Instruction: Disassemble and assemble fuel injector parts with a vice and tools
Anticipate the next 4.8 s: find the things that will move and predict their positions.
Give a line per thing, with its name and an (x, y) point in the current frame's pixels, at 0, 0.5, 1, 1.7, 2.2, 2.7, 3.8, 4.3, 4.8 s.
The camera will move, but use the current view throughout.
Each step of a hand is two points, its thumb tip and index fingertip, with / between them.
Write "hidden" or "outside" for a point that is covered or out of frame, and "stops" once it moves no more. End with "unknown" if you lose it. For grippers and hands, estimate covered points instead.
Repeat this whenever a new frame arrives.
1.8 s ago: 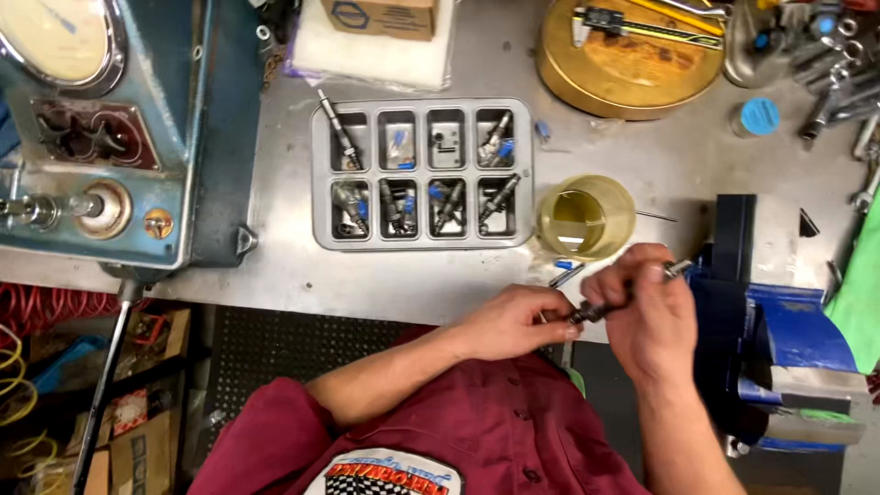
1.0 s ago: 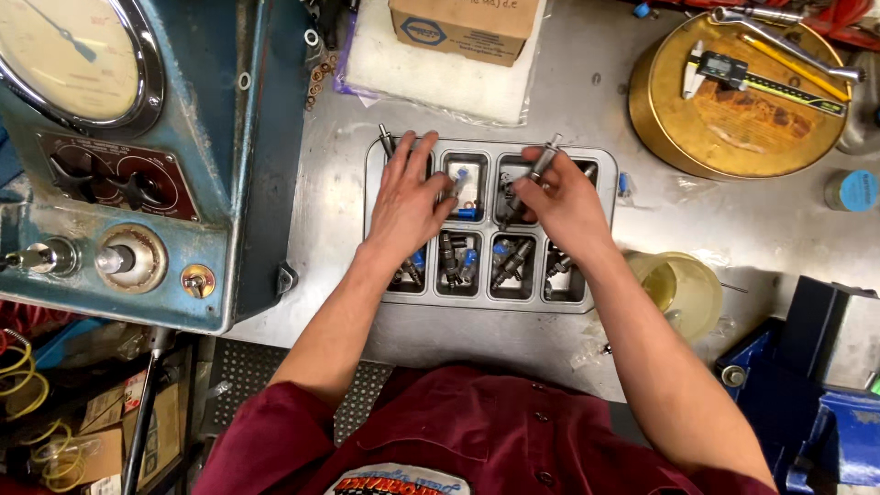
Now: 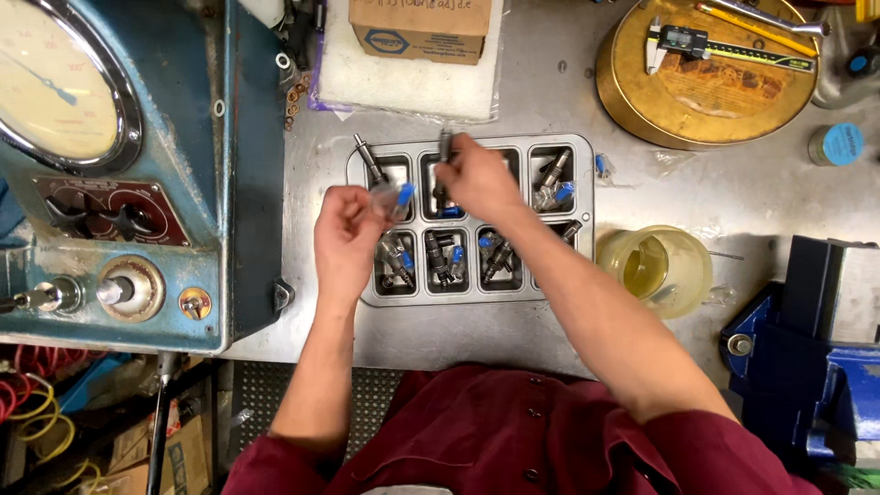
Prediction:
fuel injector body: (553, 176) (553, 176) (553, 176) (605, 214) (872, 464) outside outside outside outside
steel vise handle: hidden hidden hidden hidden hidden outside outside (815, 486) (774, 452)
steel injector nozzle: (390, 202) (457, 206) (496, 178) (501, 181) stops
blue nozzle tip cap: (404, 195) (472, 205) (505, 173) hidden hidden hidden (513, 178) stops
small clear plastic bag: (390, 201) (459, 205) (497, 175) (501, 180) stops
left hand: (387, 209)/(376, 195) (455, 213)/(457, 186) (512, 214)/(513, 195) (589, 234)/(598, 197) (860, 483)/outside outside outside outside outside
right hand: (434, 174)/(440, 155) (479, 179)/(491, 151) (573, 181)/(559, 161) (636, 233)/(653, 216) outside outside/(817, 483) outside/(706, 489) (769, 415)/(746, 404) (754, 403)/(740, 408)

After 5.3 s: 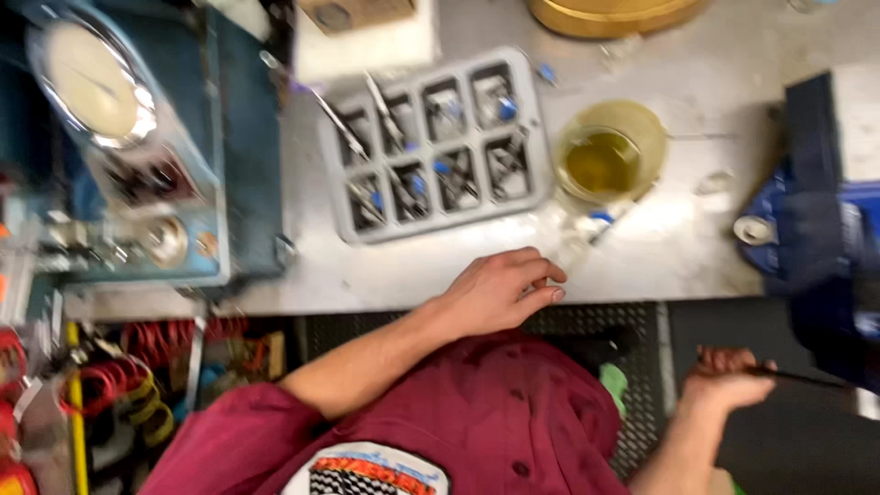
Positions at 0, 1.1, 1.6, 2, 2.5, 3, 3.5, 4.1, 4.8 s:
plastic cup of oil: (609, 153) (605, 144) (654, 56) stops
black and silver pen: (615, 220) (615, 220) (615, 220) (612, 230) (710, 251) (658, 221) (694, 267) (728, 237) (719, 179)
steel injector nozzle: (444, 115) (444, 115) (527, 250) (568, 232) (603, 223) (604, 229) (606, 233) (613, 220) (609, 208)
blue plastic cap: (601, 216) (601, 216) (601, 216) (601, 216) (589, 140) stops
blue nozzle tip cap: (454, 109) (454, 109) (542, 246) (583, 234) (605, 235) (606, 239) (610, 242) (616, 228) (602, 204)
small clear plastic bag: (444, 115) (485, 201) (534, 227) (571, 247) stops
left hand: (557, 293)/(561, 280) (487, 200)/(484, 202) (526, 240)/(522, 238) (574, 195)/(575, 189) (631, 180)/(643, 173) (616, 205)/(614, 203) (614, 202)/(616, 196) (617, 214)/(622, 200) (627, 191)/(626, 188)
right hand: (748, 365)/(729, 370) (599, 200)/(612, 162) (672, 109)/(686, 76) (639, 228)/(633, 212) (681, 234)/(689, 227) (634, 211)/(642, 204) (668, 239)/(673, 239) (691, 233)/(698, 243) (627, 202)/(628, 218)

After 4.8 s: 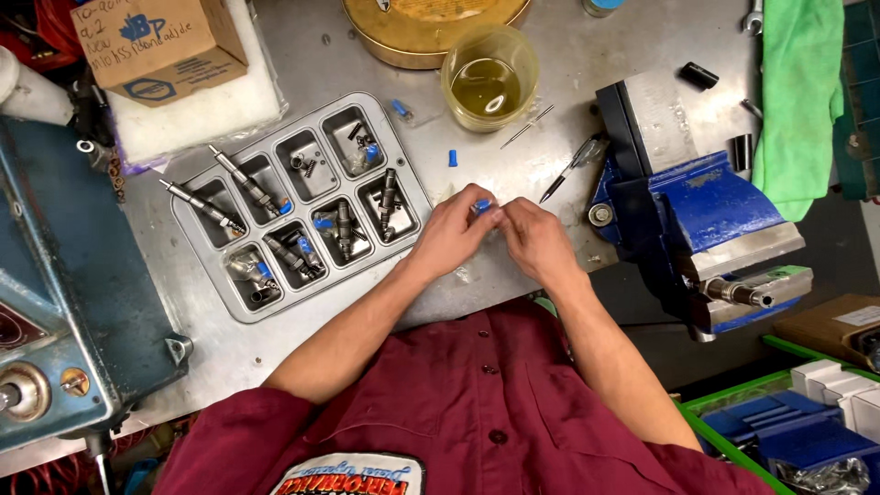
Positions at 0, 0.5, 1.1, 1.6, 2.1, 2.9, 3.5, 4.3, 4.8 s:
steel injector nozzle: (488, 208) (466, 193) (496, 215) (496, 220) (468, 215) (511, 195) (447, 207) (359, 223) (285, 234)
blue plastic cap: (452, 158) (452, 158) (452, 158) (452, 158) (452, 158) (439, 170) (428, 180) (396, 206) (319, 154)
blue nozzle tip cap: (481, 205) (460, 180) (498, 205) (499, 209) (490, 197) hidden hidden hidden hidden
left hand: (493, 209)/(492, 203) (459, 193)/(465, 154) (485, 209)/(491, 203) (486, 202)/(490, 206) (451, 189)/(453, 191) (443, 162)/(442, 145) (439, 198)/(450, 195) (363, 227)/(370, 224) (284, 230)/(297, 221)
right hand: (497, 214)/(502, 225) (536, 203)/(562, 172) (502, 216)/(508, 209) (491, 218)/(491, 213) (495, 209)/(488, 211) (506, 196)/(508, 180) (458, 194)/(447, 184) (369, 214)/(372, 202) (304, 167)/(293, 155)

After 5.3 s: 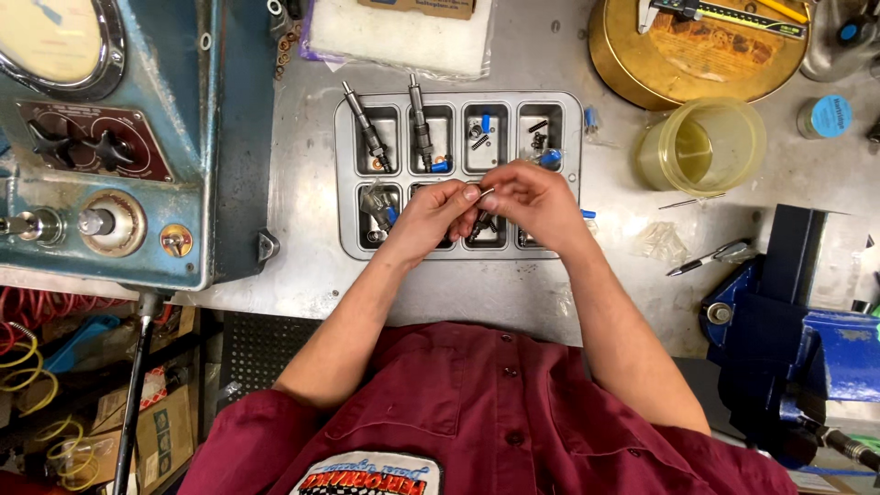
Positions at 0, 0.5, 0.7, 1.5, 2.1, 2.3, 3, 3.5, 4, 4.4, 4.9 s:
plastic cup of oil: (701, 147) (701, 147) (701, 147) (701, 147) (701, 147) (697, 159) (689, 180) (675, 185) (688, 182) stops
steel injector nozzle: (483, 194) (477, 199) (512, 212) (737, 261) (733, 253) (737, 191) hidden hidden (697, 162) (703, 138) (708, 156)
thin nozzle needle: hidden hidden hidden (684, 226) (747, 84) hidden hidden hidden hidden hidden hidden
left hand: (473, 191)/(481, 204) (480, 209)/(479, 189) (514, 221)/(518, 199) (669, 212)/(669, 211) (705, 130)/(717, 123) (690, 137)/(684, 119) (667, 170)/(664, 151) (665, 171)/(662, 147) (708, 171)/(714, 151) (704, 143)/(698, 126) (708, 160)/(708, 141)
right hand: (489, 195)/(489, 171) (497, 200)/(497, 177) (519, 217)/(514, 204) (742, 270)/(728, 269) (744, 261)/(737, 257) (748, 197)/(747, 194) (669, 192)/(665, 195) (673, 192)/(679, 194) (699, 182)/(693, 182) (643, 189)/(643, 188) (671, 202)/(671, 204)

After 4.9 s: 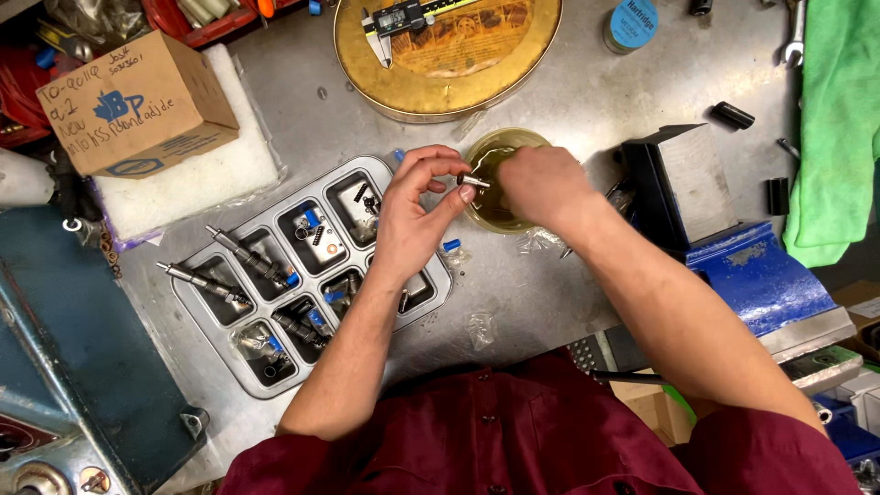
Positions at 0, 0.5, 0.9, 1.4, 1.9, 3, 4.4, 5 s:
steel injector nozzle: (473, 182) (462, 194) (470, 201) (483, 193) (504, 192) (507, 180) (521, 191) (529, 201)
thin nozzle needle: hidden hidden hidden (514, 172) (533, 174) hidden hidden hidden
left hand: (473, 187)/(465, 166) (465, 201)/(458, 179) (469, 212)/(465, 185) (491, 205)/(487, 177) (519, 197)/(525, 167) (517, 193)/(512, 169) (502, 195)/(505, 191) (502, 202)/(506, 205)
right hand: (518, 191)/(523, 190) (507, 189)/(508, 190) (500, 184)/(501, 187) (525, 172)/(527, 154) (549, 167)/(554, 154) (524, 183)/(526, 173) (542, 186)/(539, 185) (547, 190)/(544, 194)

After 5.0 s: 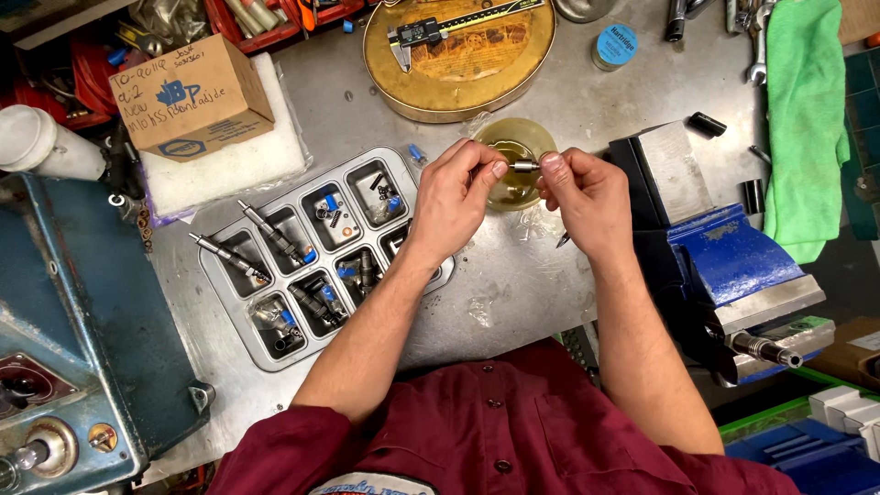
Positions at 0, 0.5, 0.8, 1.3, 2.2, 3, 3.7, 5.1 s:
steel injector nozzle: (524, 166) (518, 168) (522, 186) (534, 247) (422, 303) (644, 330) (616, 290) (320, 226)
left hand: (500, 162)/(504, 166) (502, 162)/(508, 173) (502, 178)/(511, 189) (514, 242)/(523, 256) (399, 292)/(418, 304) (620, 309)/(622, 324) (594, 289)/(591, 298) (330, 248)/(327, 240)
right hand: (539, 159)/(537, 166) (537, 165)/(541, 162) (540, 179)/(547, 190) (554, 241)/(560, 242) (425, 303)/(425, 295) (672, 346)/(672, 339) (629, 290)/(632, 285) unknown

